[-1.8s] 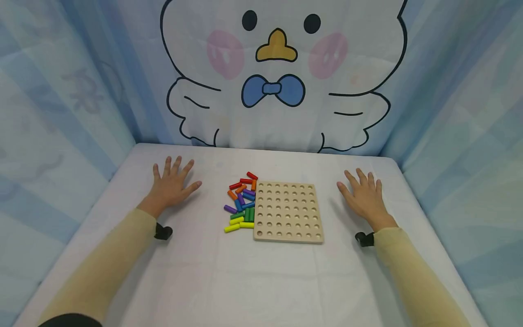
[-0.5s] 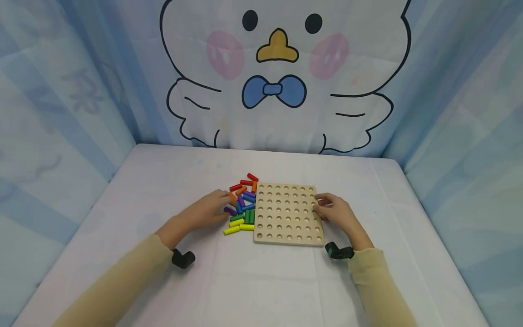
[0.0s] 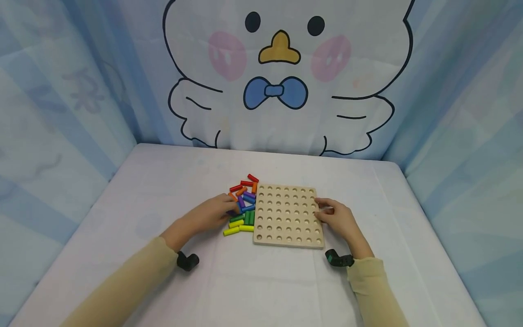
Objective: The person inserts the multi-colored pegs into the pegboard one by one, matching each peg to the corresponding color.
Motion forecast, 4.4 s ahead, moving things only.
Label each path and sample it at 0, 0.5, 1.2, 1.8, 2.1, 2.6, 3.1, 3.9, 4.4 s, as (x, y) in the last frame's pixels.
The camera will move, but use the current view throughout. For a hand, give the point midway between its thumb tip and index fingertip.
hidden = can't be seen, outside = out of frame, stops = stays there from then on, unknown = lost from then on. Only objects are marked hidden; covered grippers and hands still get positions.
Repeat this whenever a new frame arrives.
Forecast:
purple peg: (231, 213) (242, 200) (256, 184) (262, 186) stops
left hand: (237, 217) (241, 209) (258, 184) (264, 182) (264, 182) (264, 184) (260, 184) (244, 207) (246, 205)

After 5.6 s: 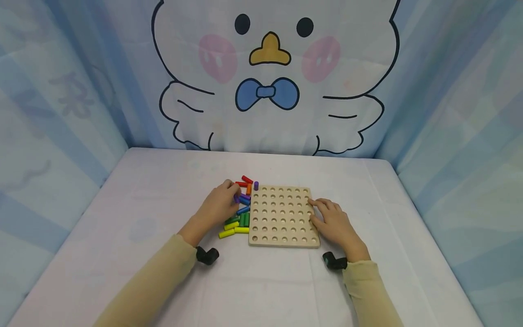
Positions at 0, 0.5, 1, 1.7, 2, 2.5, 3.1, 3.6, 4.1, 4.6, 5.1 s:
purple peg: (237, 198) (248, 186) (257, 179) (264, 185) stops
left hand: (242, 200) (254, 186) (261, 180) (267, 181) (268, 182) (267, 184) (252, 185) (246, 193) (246, 196) (246, 198) (251, 196)

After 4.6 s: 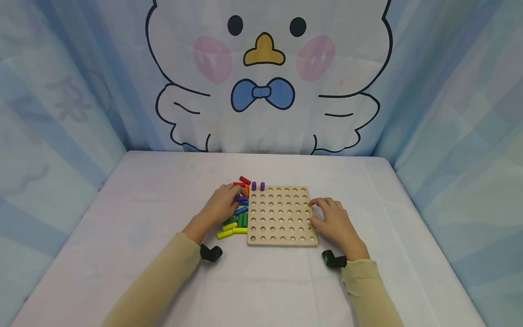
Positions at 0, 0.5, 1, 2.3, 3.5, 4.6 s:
purple peg: (242, 199) (245, 196) (253, 195) (271, 187) stops
left hand: (244, 198) (249, 197) (257, 192) (272, 184) (274, 184) (245, 204)

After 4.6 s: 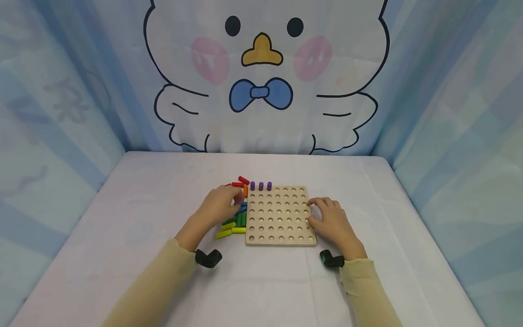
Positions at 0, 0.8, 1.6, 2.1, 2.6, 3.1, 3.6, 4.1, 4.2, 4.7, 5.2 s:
yellow peg: (239, 230) (240, 232) (241, 217) (246, 198) (251, 194) stops
left hand: (244, 204) (242, 234) (245, 216) (250, 195) (253, 189) (254, 190) (253, 192) (247, 201) (245, 206) (237, 238) (234, 247)

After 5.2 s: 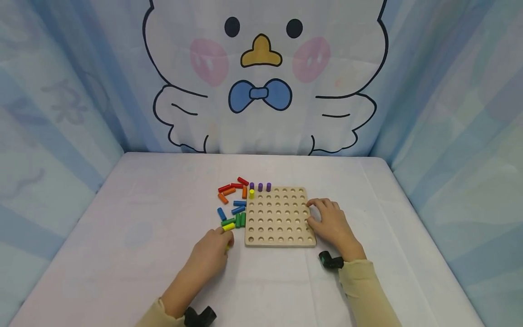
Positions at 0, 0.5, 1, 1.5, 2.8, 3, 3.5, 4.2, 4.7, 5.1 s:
yellow peg: (229, 243) (231, 244) (245, 214) (259, 195) stops
left hand: (234, 249) (238, 245) (249, 215) (260, 191) (262, 192) (258, 193) (241, 202) (232, 232) (236, 231) (241, 228)

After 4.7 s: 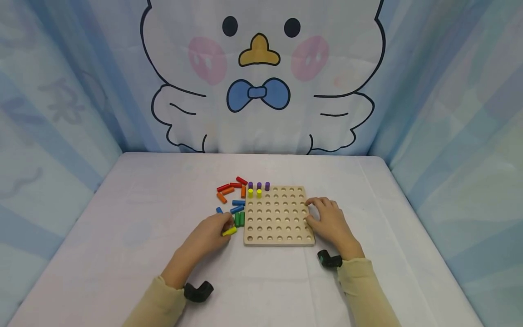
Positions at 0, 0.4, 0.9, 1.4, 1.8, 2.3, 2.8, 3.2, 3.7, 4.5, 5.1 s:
yellow peg: (230, 232) (232, 226) (232, 221) (238, 209) (244, 202) (254, 192) (266, 192) stops
left hand: (235, 231) (240, 227) (240, 221) (243, 208) (248, 202) (257, 190) (266, 188) (269, 189) (271, 192) (251, 193) (226, 201)

